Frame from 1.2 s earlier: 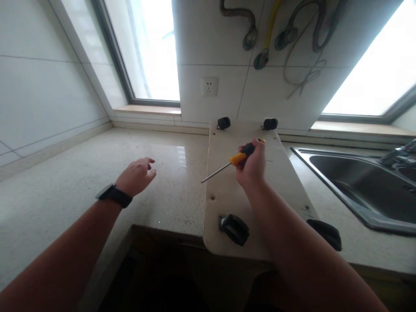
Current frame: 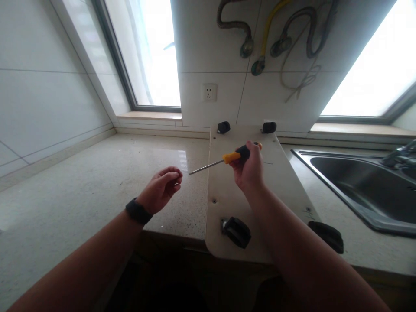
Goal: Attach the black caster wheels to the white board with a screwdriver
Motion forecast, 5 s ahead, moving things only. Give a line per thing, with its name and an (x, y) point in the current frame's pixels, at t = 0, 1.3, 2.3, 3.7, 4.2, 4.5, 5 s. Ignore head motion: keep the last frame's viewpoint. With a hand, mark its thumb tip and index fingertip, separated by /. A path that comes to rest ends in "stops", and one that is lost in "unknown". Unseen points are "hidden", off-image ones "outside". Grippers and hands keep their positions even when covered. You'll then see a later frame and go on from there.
yellow and black screwdriver: (233, 157) (230, 158) (246, 153) (330, 283) (320, 304) (307, 285) (296, 276)
black caster wheel: (237, 231) (237, 231) (237, 231) (236, 230) (236, 225) stops
small dark screw: (180, 177) (188, 178) (195, 163) (197, 266) (199, 266) (200, 263) (194, 270)
left hand: (180, 174)/(179, 174) (190, 180)/(186, 177) (218, 246)/(228, 219) (218, 247)/(227, 221) (217, 248)/(227, 219) (218, 248)/(224, 222) (219, 249)/(224, 222)
right hand: (248, 140)/(247, 147) (245, 138)/(245, 146) (268, 136)/(264, 143) (347, 273)/(387, 293) (321, 304)/(343, 278) (292, 280)/(313, 263) (277, 270)/(295, 257)

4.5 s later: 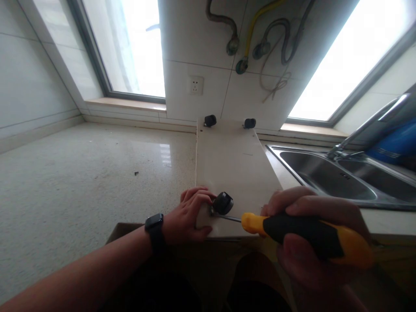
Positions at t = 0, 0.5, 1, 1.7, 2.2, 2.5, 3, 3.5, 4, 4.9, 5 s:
yellow and black screwdriver: (286, 229) (279, 224) (281, 215) (279, 219) (249, 196) (243, 199) (246, 187) (246, 194) (239, 189) (243, 200) (246, 198)
white board: (233, 173) (233, 173) (233, 173) (233, 173) (234, 169) (232, 167) (237, 174) (252, 187) stops
black caster wheel: (223, 204) (223, 204) (223, 204) (223, 203) (219, 204) (218, 205) (225, 207) (230, 219) stops
left hand: (207, 229)/(213, 205) (208, 229)/(213, 205) (208, 229)/(213, 205) (208, 229)/(213, 204) (208, 229)/(214, 202) (209, 229)/(215, 203) (207, 227)/(213, 202) (218, 210)/(218, 187) (246, 212)/(238, 196) (239, 217)/(244, 201) (242, 225)/(242, 195)
right hand: (275, 230)/(291, 212) (264, 226)/(279, 209) (272, 212)/(283, 198) (266, 219)/(280, 203) (232, 203)/(255, 174) (248, 212)/(242, 175) (253, 192)/(230, 155) (255, 195)/(223, 154) (246, 208)/(221, 176) (271, 225)/(238, 206) (257, 226)/(247, 204)

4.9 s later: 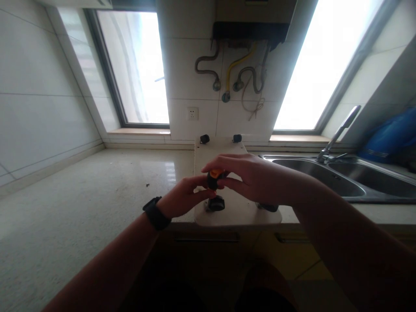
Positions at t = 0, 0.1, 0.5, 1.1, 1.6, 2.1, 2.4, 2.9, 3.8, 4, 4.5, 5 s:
left hand: (216, 195)/(220, 187) (218, 199)/(218, 183) (218, 197)/(219, 190) (224, 202)/(218, 188) (218, 201)/(220, 183) (217, 197)/(219, 192) (217, 202)/(216, 188) (218, 198)/(219, 193) (216, 194)/(216, 188) (214, 195)/(219, 190) (220, 197)/(217, 188) (216, 199)/(217, 188)
right hand: (219, 184)/(204, 177) (214, 187)/(211, 178) (213, 182)/(209, 173) (206, 186)/(222, 176) (210, 188)/(211, 181) (215, 190)/(200, 180) (211, 193)/(217, 184) (214, 192)/(205, 183) (209, 185)/(202, 177) (214, 181)/(205, 180) (207, 180)/(217, 173) (206, 186)/(218, 179)

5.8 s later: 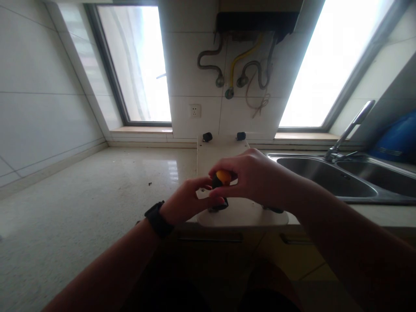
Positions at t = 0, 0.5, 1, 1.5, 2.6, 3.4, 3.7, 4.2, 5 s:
right hand: (212, 194)/(214, 184) (218, 185)/(201, 171) (202, 184)/(221, 179) (216, 183)/(203, 174) (212, 180)/(206, 167) (208, 186)/(216, 177) (201, 184)/(220, 177) (214, 185)/(201, 177) (210, 186)/(205, 164)

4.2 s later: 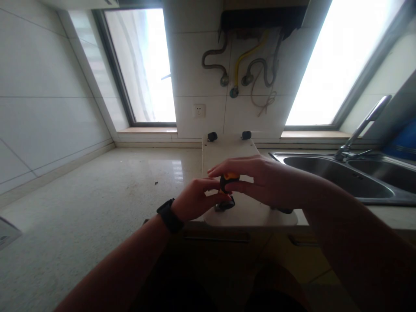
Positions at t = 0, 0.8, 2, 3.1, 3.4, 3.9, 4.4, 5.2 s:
yellow and black screwdriver: (227, 182) (228, 179) (219, 177) (236, 185) (266, 180) (267, 177) (258, 181) (245, 191)
black caster wheel: (227, 203) (227, 203) (227, 203) (226, 200) (226, 190) (224, 191) (222, 194) (220, 197)
small dark screw: hidden hidden hidden hidden hidden (222, 201) (222, 204) (220, 210)
left hand: (230, 198)/(233, 192) (232, 200)/(233, 193) (226, 196)/(229, 187) (219, 214)/(230, 194) (215, 205)/(226, 178) (214, 208)/(227, 185) (214, 212)/(221, 192) (215, 215)/(221, 193)
right hand: (224, 184)/(209, 177) (219, 185)/(212, 163) (226, 184)/(213, 161) (231, 193)/(228, 170) (265, 181)/(274, 160) (276, 168)/(282, 155) (261, 176)/(267, 160) (235, 195)/(246, 178)

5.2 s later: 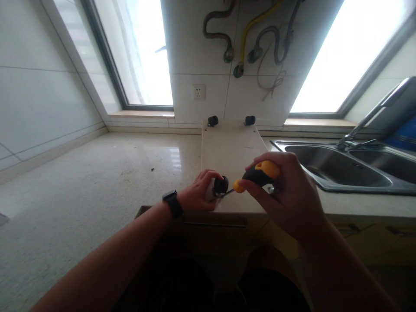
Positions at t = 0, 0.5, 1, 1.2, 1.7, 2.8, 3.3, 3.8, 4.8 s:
yellow and black screwdriver: (254, 178) (255, 174) (256, 177) (258, 178) (245, 172) (243, 166) (243, 164) (237, 162) (225, 154)
white board: (235, 162) (236, 162) (235, 163) (235, 163) (234, 161) (248, 160) (248, 160) (261, 156) (253, 157)
left hand: (215, 202)/(222, 180) (215, 203)/(222, 180) (209, 202)/(221, 180) (209, 202)/(221, 180) (214, 199)/(221, 178) (249, 187)/(240, 178) (249, 186)/(248, 180) unknown
right hand: (241, 182)/(255, 163) (237, 171)/(273, 170) (256, 171)/(257, 159) (248, 176)/(265, 174) (245, 168)/(234, 140) (233, 166)/(253, 166) (244, 169)/(236, 164) (232, 166)/(221, 153) (225, 158)/(224, 151)

